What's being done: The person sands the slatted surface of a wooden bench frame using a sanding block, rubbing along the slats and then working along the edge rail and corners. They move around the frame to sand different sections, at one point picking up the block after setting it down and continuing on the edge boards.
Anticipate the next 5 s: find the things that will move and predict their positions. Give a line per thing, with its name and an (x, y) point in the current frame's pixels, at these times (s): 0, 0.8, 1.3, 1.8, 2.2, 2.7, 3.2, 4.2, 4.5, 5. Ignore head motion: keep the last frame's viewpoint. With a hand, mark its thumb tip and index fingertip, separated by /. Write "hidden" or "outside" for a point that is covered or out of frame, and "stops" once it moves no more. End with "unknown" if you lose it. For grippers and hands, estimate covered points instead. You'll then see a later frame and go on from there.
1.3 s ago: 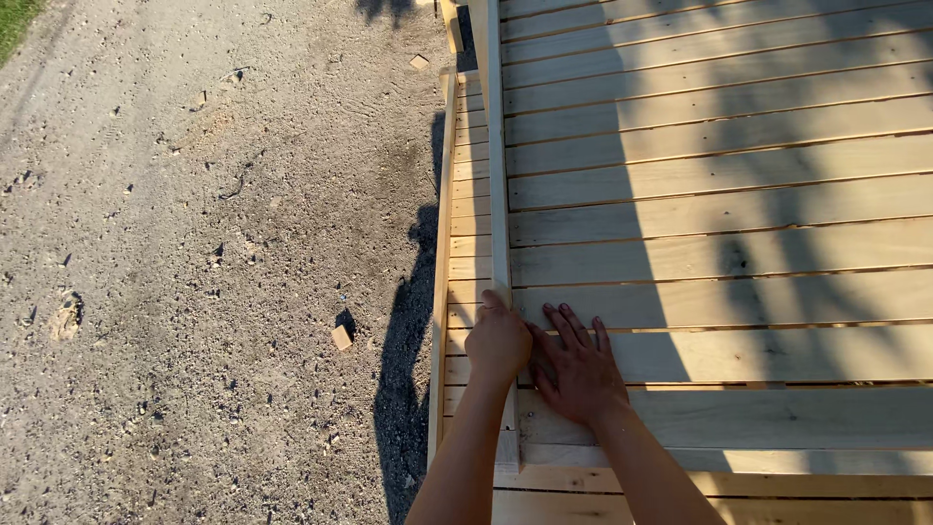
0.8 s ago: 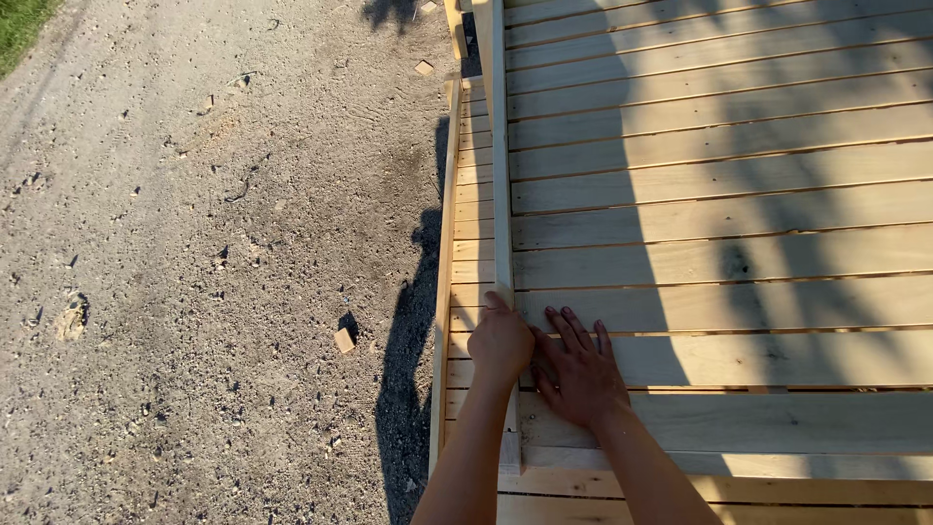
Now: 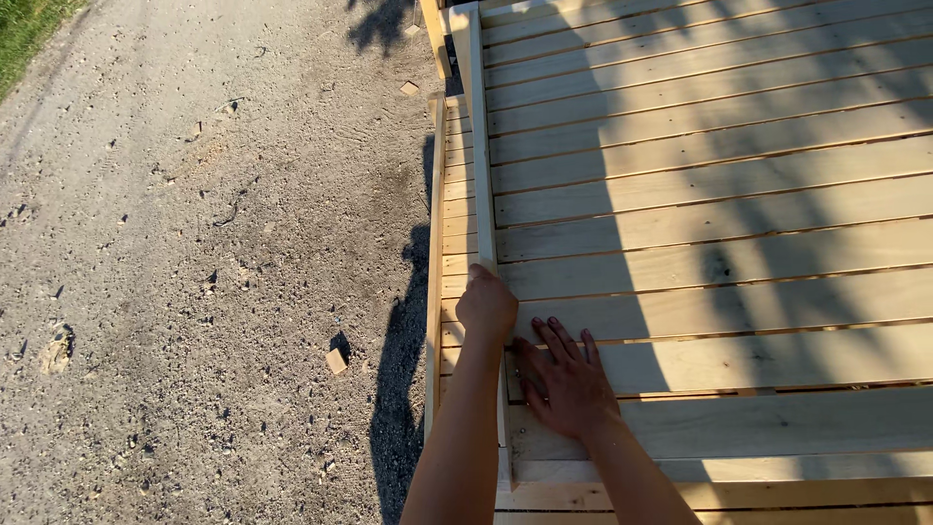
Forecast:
folded yellowish sandpaper sanding pad: (488, 273) (487, 298) (488, 290) (491, 288) (490, 284) (491, 284) (495, 322) (509, 343) (480, 317) (513, 318)
left hand: (500, 283)/(476, 273) (502, 322)/(473, 300) (501, 311)/(476, 297) (493, 276)/(481, 290) (499, 284)/(482, 293) (499, 281)/(481, 289) (504, 323)/(479, 321) (511, 336)/(481, 295) (510, 339)/(480, 296) (525, 356)/(479, 313)
right hand: (527, 384)/(519, 334) (525, 387)/(520, 340) (526, 386)/(522, 340) (527, 393)/(522, 347) (526, 392)/(520, 347) (527, 388)/(522, 343) (528, 387)/(523, 340) (528, 377)/(522, 334) (534, 368)/(526, 330) (522, 336)/(514, 319)

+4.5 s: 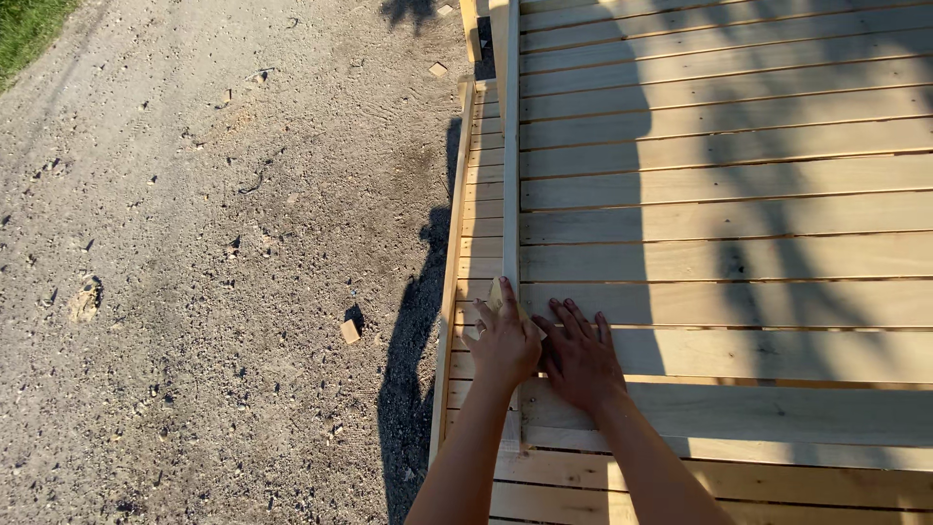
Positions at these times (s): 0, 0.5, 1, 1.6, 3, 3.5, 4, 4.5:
folded yellowish sandpaper sanding pad: (497, 300) (530, 304) (543, 317) (553, 262) (547, 112) (540, 71) (549, 112) (560, 98)
left hand: (525, 324)/(499, 281) (539, 340)/(498, 296) (505, 355)/(502, 312) (470, 313)/(485, 297) (504, 158)/(517, 144) (490, 138)/(499, 127) (509, 114)/(515, 108) (547, 85)/(553, 78)
right hand: (546, 353)/(541, 317) (538, 320)/(531, 305) (525, 339)/(570, 313) (549, 291)/(582, 259) (543, 139)/(568, 107) (519, 98)/(541, 59) (527, 144)/(545, 104) (532, 137)/(555, 94)

